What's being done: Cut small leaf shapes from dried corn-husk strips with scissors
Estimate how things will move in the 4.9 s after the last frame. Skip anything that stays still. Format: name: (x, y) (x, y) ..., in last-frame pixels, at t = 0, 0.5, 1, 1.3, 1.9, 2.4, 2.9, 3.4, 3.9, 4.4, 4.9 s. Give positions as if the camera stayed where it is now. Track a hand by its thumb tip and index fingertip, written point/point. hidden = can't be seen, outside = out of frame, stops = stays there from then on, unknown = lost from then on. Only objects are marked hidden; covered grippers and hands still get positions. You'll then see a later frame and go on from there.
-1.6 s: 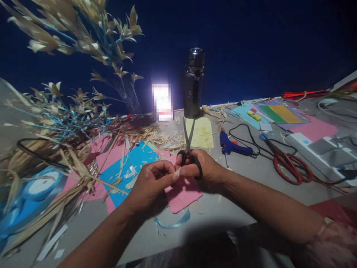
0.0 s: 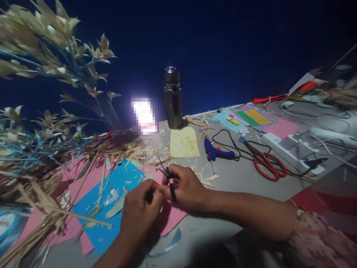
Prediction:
black-handled scissors: (168, 176) (176, 178) (172, 161) (174, 163) (171, 164) (174, 163) (174, 163) (177, 163) (157, 191) (160, 193) (169, 168)
small narrow corn-husk piece: (159, 188) (161, 186) (162, 184) (165, 189) (163, 190) (162, 186) (160, 185) (156, 182) (142, 181) (143, 184) (153, 192)
left hand: (165, 191)/(162, 198) (161, 184)/(162, 193) (162, 188)/(156, 196) (165, 189)/(161, 192) (165, 190)/(160, 197) (160, 187)/(157, 194) (160, 185)/(155, 189) (163, 187)/(157, 186) (145, 181)/(142, 188) (147, 182)/(142, 191) (152, 188)/(147, 192)
right hand: (161, 191)/(165, 185) (163, 185)/(167, 183) (162, 186)/(164, 175) (160, 194)/(165, 178) (161, 196)/(163, 183) (162, 191)/(165, 179) (161, 191)/(165, 178) (157, 187)/(165, 179) (151, 215)/(166, 211) (158, 214)/(169, 216) (157, 194)/(161, 186)

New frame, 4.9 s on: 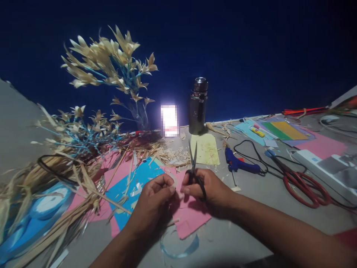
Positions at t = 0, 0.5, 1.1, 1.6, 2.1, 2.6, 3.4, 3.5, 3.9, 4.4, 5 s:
black-handled scissors: (194, 170) (191, 171) (185, 195) (191, 175) (204, 168) (198, 170) (201, 161) (197, 167) (188, 184) (188, 198) (189, 199)
small narrow corn-husk piece: (178, 191) (175, 184) (168, 185) (172, 189) (182, 181) (185, 191) (185, 196) (185, 189) (172, 186) (169, 191) (169, 191)
left hand: (178, 187)/(173, 190) (176, 183)/(169, 187) (169, 185)/(164, 188) (173, 189)/(165, 193) (181, 182)/(181, 187) (188, 194)/(181, 198) (188, 196)/(181, 197) (189, 196)/(182, 196) (174, 187)/(169, 190) (169, 191)/(164, 192) (168, 192)/(167, 190)
right hand: (182, 194)/(184, 187) (182, 191)/(188, 192) (184, 217)/(198, 222) (184, 202)/(188, 195) (184, 186)/(190, 181) (183, 192)/(188, 180) (191, 182)/(191, 179) (188, 187)/(189, 182) (188, 203)/(190, 206) (194, 222)/(201, 221) (192, 225)/(204, 220)

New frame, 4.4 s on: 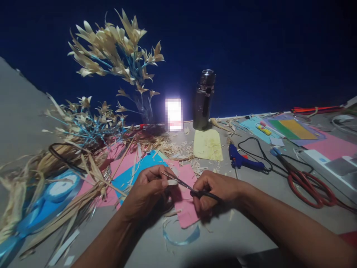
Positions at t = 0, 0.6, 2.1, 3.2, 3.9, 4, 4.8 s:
black-handled scissors: (191, 191) (191, 191) (192, 168) (183, 185) (183, 186) (184, 185) (202, 161)
small narrow corn-husk piece: (172, 182) (172, 182) (178, 170) (174, 170) (174, 168) (174, 168) (187, 178)
left hand: (173, 183)/(167, 184) (171, 183)/(170, 182) (183, 175)/(177, 178) (180, 171)/(172, 173) (180, 172)/(172, 173) (180, 172)/(172, 173) (189, 183)/(183, 185)
right hand: (196, 212)/(203, 212) (194, 215)/(205, 211) (184, 183)/(188, 187) (178, 206)/(185, 206) (180, 208)/(187, 209) (180, 209)/(187, 210) (188, 181)/(190, 171)

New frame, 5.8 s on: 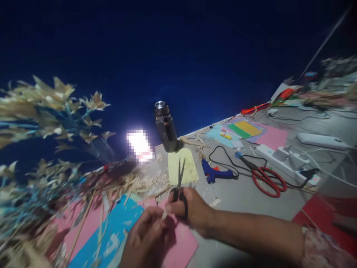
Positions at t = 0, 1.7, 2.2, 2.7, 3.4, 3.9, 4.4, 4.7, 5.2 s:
black-handled scissors: (178, 190) (161, 254) (185, 180) (182, 190) (187, 183) (186, 187) (181, 192) (176, 209) (176, 214)
small wide corn-husk piece: hidden (147, 216) (152, 212) (168, 222) hidden hidden (176, 202) (156, 202) (155, 205)
left hand: (166, 215)/(163, 213) (175, 248)/(188, 262) (152, 212)/(152, 212) (167, 210)/(164, 217) (160, 227)/(164, 222) (173, 216)/(171, 213) (177, 203)/(173, 208) (159, 199)/(155, 202) (160, 199)/(154, 202)
right hand: (164, 212)/(169, 207) (173, 258)/(170, 264) (182, 192)/(182, 191) (180, 219)/(178, 203) (180, 204)/(184, 192) (178, 214)/(182, 198) (178, 211)/(181, 205) (180, 229)/(181, 229) (179, 235)/(181, 233)

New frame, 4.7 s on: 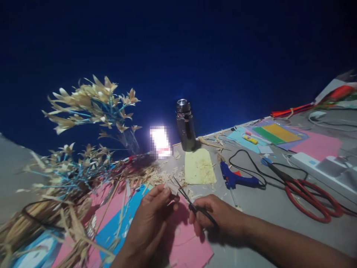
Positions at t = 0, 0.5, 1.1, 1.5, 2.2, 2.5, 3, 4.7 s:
black-handled scissors: (191, 205) (190, 210) (191, 213) (201, 189) (206, 185) (205, 187) (207, 184) (195, 214)
small wide corn-husk piece: (172, 190) (171, 193) (169, 195) (194, 210) (199, 213) (197, 209) (199, 208) (177, 210)
left hand: (175, 189)/(170, 192) (176, 190)/(169, 193) (175, 195)/(170, 200) (200, 212)/(192, 207) (195, 209)/(191, 214) (199, 210)/(193, 220) (199, 210)/(196, 219) (175, 209)/(174, 210)
right hand: (194, 226)/(194, 227) (192, 232)/(195, 232) (190, 234)/(199, 237) (193, 219)/(195, 200) (195, 207)/(198, 197) (195, 213)/(198, 201) (196, 209)/(199, 198) (205, 245)/(200, 242)

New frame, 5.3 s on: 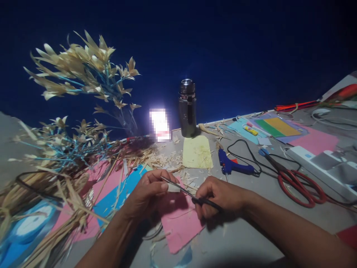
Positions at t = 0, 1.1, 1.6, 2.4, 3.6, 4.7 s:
black-handled scissors: (193, 198) (205, 166) (187, 187) (186, 191) (207, 170) (189, 193)
small wide corn-husk piece: hidden (194, 188) (178, 176) (175, 175) (193, 192) (177, 182)
right hand: (197, 221)/(200, 221) (193, 187)/(195, 178) (183, 201)/(186, 209) (185, 213)/(191, 216) (190, 193)/(194, 182) (185, 214)/(192, 215)

